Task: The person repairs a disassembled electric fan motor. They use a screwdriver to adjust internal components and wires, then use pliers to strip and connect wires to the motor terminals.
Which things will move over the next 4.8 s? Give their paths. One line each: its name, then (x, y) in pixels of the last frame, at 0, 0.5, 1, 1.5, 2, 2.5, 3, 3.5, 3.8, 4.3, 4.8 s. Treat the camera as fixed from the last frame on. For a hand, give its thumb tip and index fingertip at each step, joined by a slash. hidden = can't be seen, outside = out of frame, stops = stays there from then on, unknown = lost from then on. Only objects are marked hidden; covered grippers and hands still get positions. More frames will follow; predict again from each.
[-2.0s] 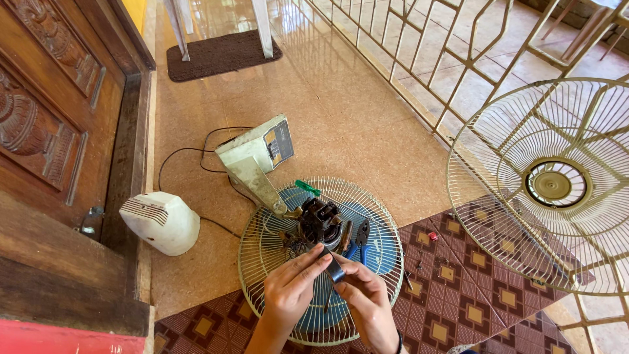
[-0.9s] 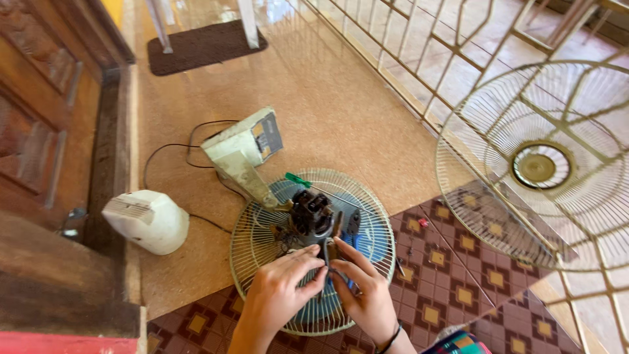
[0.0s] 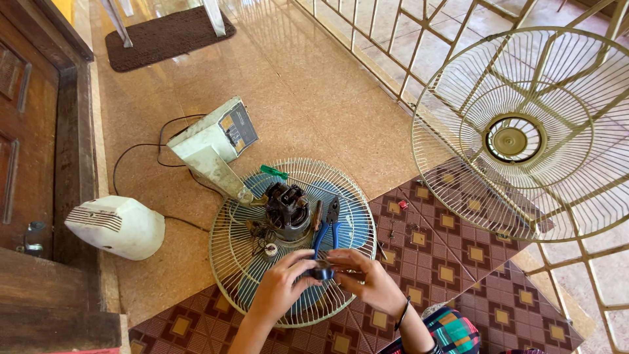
roll of black electrical tape: (320, 272) (287, 275) (297, 279) (292, 263) (287, 263) (301, 260) stops
amber-handled screwdriver: (314, 227) (314, 227) (313, 215) (310, 276) (334, 269) (350, 269) (356, 268) (367, 238) (365, 234) (359, 225) (364, 228)
left hand: (320, 280)/(317, 266) (297, 278)/(288, 267) (302, 285)/(292, 275) (300, 272)/(293, 263) (295, 269)/(289, 263) (308, 269)/(306, 262) (313, 269)/(306, 260) (307, 262)/(304, 254) stops
right hand: (339, 276)/(328, 254) (312, 228)/(327, 222) (319, 219)/(322, 217) (317, 275)/(322, 270) (340, 262)/(336, 260) (355, 250)/(345, 250) (334, 244)/(331, 232) (340, 241)/(334, 248) (337, 239)/(333, 248) (328, 236)/(322, 250) (336, 235)/(331, 244)

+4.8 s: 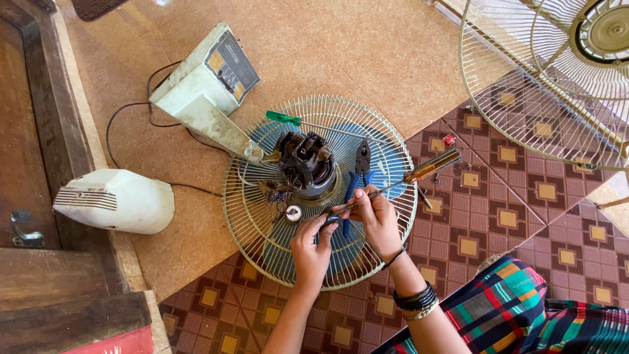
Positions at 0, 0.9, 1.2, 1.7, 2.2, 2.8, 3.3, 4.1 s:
amber-handled screwdriver: (398, 183) (390, 180) (394, 181) (393, 183) (389, 181) (385, 179) (391, 179) (349, 178)
left hand: (335, 223)/(329, 216) (334, 223)/(328, 215) (333, 223)/(328, 217) (335, 225)/(329, 218) (334, 225)/(328, 219) (335, 226)/(330, 218) (333, 226)/(332, 215) (320, 232)/(322, 217)
right hand: (360, 192)/(355, 203) (355, 192)/(350, 203) (356, 192)/(353, 203) (356, 194)/(353, 204) (354, 193)/(352, 205) (351, 192)/(348, 204) (357, 190)/(355, 205) (340, 200)/(352, 216)

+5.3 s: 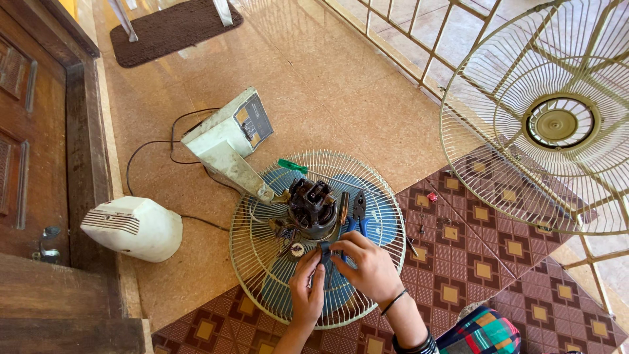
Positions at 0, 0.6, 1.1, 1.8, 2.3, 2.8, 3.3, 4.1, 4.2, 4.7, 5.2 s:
right hand: (333, 259)/(334, 248) (331, 269)/(339, 260) (333, 271)/(339, 265) (330, 279)/(336, 269) (331, 280)/(333, 271) (331, 285)/(333, 277) (334, 282)/(334, 276) (348, 263)/(349, 254) (347, 257)/(348, 250) (348, 233)/(338, 227) (352, 219)/(339, 220)

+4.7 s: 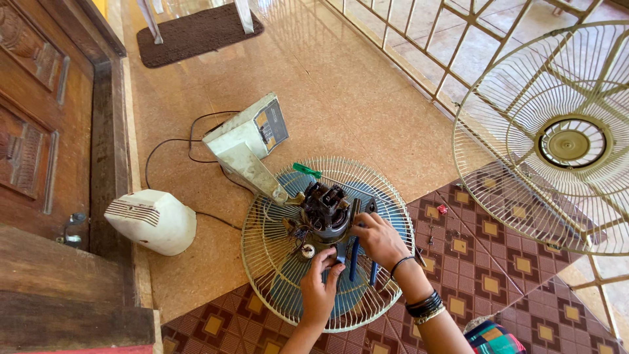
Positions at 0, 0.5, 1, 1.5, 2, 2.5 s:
amber-handled screwdriver: (353, 222) (353, 222) (352, 212) (382, 208) (398, 228) (400, 238)
right hand: (361, 237)/(351, 231) (364, 224)/(351, 224) (347, 218)/(360, 219) (386, 201)/(381, 199) (406, 213)/(411, 215) (396, 226)/(402, 219)

